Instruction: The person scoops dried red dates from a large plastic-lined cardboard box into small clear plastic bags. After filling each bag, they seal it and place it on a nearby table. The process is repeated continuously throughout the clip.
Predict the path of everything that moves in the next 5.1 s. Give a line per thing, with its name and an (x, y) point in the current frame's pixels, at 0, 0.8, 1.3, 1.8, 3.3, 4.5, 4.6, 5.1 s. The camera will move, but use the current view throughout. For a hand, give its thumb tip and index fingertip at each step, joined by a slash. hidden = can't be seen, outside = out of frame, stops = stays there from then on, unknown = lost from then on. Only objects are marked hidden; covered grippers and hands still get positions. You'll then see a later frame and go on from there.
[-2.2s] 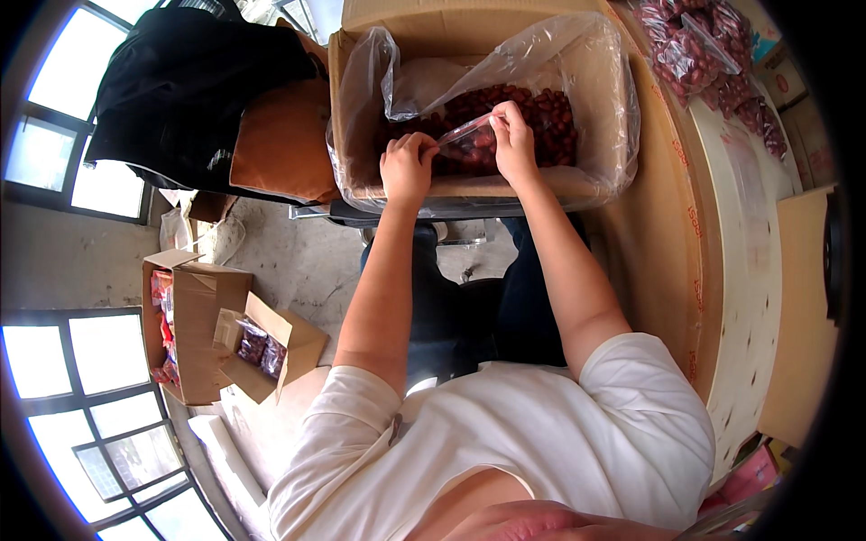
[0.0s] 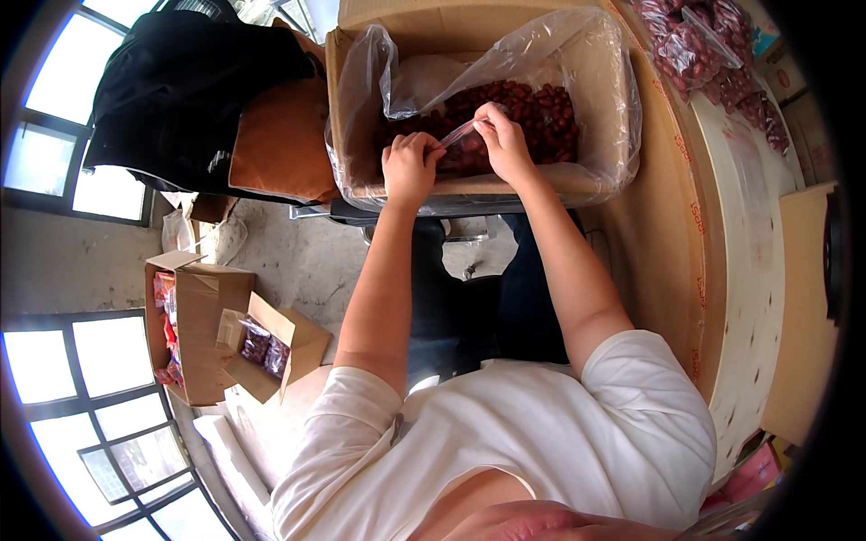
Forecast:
clear zip bag filled with red dates: (463, 150) (459, 153) (456, 156) (454, 160) (446, 140) (803, 156) hidden (777, 104)
left hand: (442, 151)/(435, 148) (444, 150)/(438, 147) (442, 150)/(437, 147) (444, 151)/(440, 148) (418, 136)/(417, 134) (429, 151)/(418, 153) stops
right hand: (479, 121)/(481, 120) (468, 130)/(472, 130) (459, 137)/(464, 136) (456, 143)/(460, 139) (454, 172)/(465, 106) (798, 142)/(812, 177) unknown

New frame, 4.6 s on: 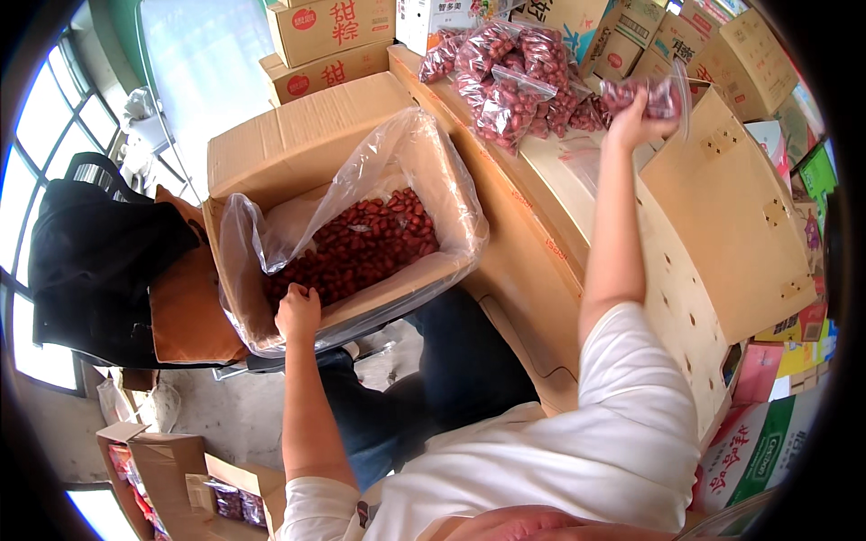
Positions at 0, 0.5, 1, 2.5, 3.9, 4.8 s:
clear zip bag filled with red dates: (643, 99) (606, 97) stops
empty clear zip bag: hidden (602, 179) (594, 173) (588, 164) (336, 264) (334, 274)
left hand: (311, 290)/(303, 295) (312, 286)/(305, 291) (312, 287)/(304, 291) (314, 285)/(306, 290) (324, 287)/(299, 269) (308, 279)/(304, 278)
right hand: (637, 88)/(665, 99) (642, 125)/(648, 128) (587, 178)/(603, 164) (591, 170)/(595, 166) (345, 238)/(345, 240) (345, 248)/(342, 244)

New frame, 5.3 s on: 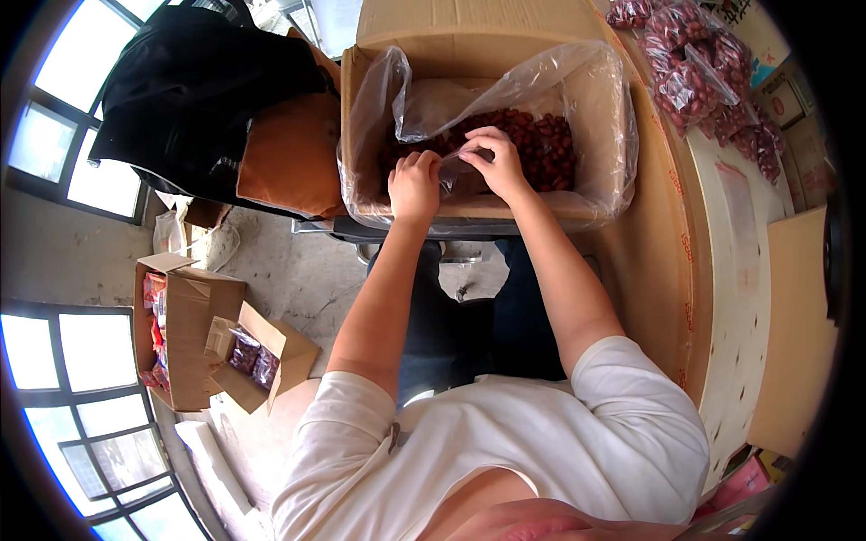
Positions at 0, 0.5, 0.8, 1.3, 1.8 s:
left hand: (436, 164)/(434, 161) (426, 160)/(423, 160) (423, 164)/(416, 147) (424, 168)/(430, 157) (420, 158)/(423, 168)

